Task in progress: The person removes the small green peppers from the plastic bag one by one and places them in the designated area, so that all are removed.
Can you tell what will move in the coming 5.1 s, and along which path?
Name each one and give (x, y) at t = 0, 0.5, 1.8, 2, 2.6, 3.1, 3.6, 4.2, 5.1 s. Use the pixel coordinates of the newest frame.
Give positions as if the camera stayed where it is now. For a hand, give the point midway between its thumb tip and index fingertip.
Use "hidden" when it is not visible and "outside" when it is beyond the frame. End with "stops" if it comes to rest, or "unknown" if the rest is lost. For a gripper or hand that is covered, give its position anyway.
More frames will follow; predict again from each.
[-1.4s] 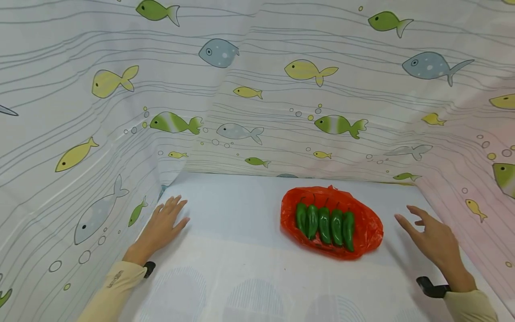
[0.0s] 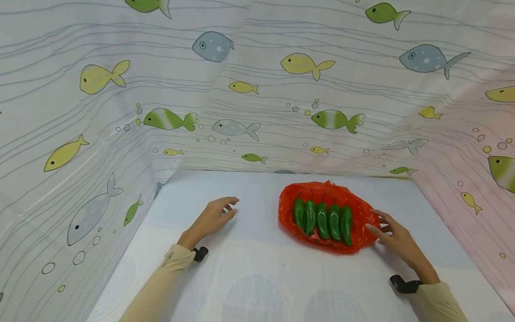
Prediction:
left hand: (233, 206) (257, 203) (298, 202) (297, 203) (301, 206) (300, 208) (300, 210) (305, 212) (308, 200)

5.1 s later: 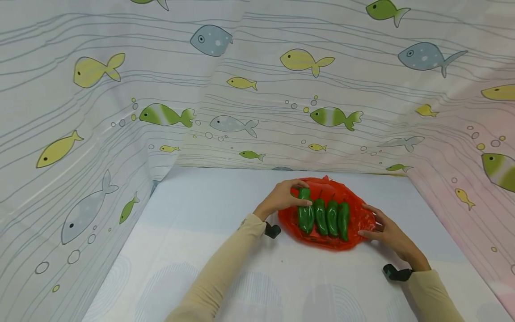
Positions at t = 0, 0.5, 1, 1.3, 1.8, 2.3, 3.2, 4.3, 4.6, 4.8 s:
small green pepper: (304, 210) (301, 214) (296, 212) (292, 211) (281, 210) (269, 210) (240, 212) (212, 217) (207, 216) (204, 218)
left hand: (306, 197) (305, 201) (300, 199) (295, 199) (284, 198) (271, 198) (244, 200) (215, 203) (210, 204) (207, 205)

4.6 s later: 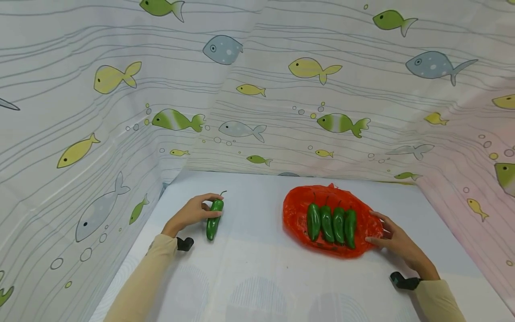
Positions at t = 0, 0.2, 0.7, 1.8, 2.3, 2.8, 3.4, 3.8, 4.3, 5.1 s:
left hand: (217, 207) (214, 208) (209, 209) (213, 199) (238, 195) (266, 197) (293, 200) (304, 200) (310, 202) (314, 210)

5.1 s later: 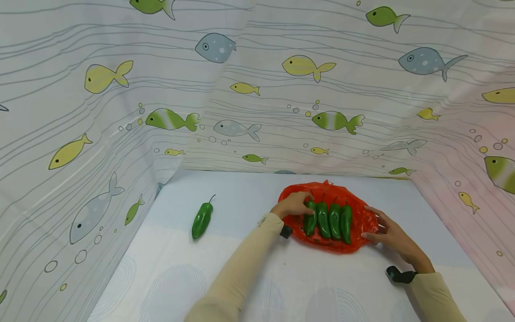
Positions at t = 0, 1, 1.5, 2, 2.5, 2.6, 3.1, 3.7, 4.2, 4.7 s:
small green pepper: (310, 218) (310, 219) (310, 217) (310, 214) (310, 214) (309, 214) (302, 213) (288, 212) (273, 212) (257, 214)
left hand: (310, 207) (314, 209) (315, 207) (313, 203) (314, 202) (313, 203) (307, 203) (293, 201) (277, 201) (262, 204)

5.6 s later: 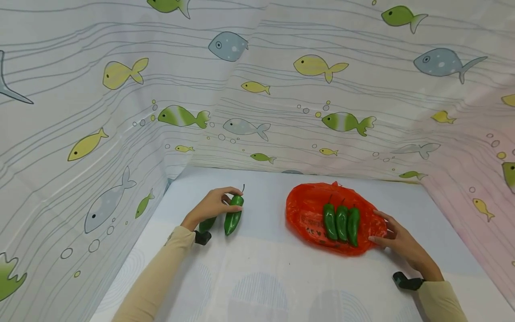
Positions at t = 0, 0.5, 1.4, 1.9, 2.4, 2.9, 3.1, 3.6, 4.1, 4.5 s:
small green pepper: (233, 215) (227, 216) (220, 217) stops
left hand: (236, 203) (229, 204) (224, 205) (223, 205) (222, 205) (228, 196) (236, 193) (261, 192) (285, 194) (301, 199)

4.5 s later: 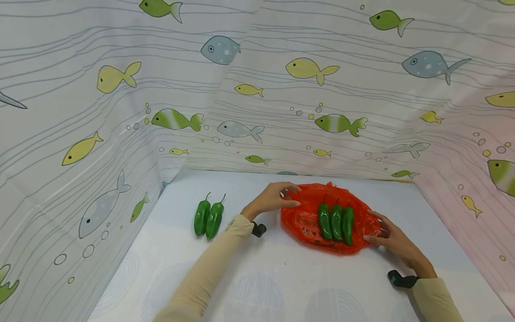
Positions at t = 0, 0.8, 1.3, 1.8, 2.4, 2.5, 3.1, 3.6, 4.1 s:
left hand: (296, 199) (327, 209) (327, 208) (325, 212) (326, 213) (326, 214) (328, 214) (327, 211) (323, 208)

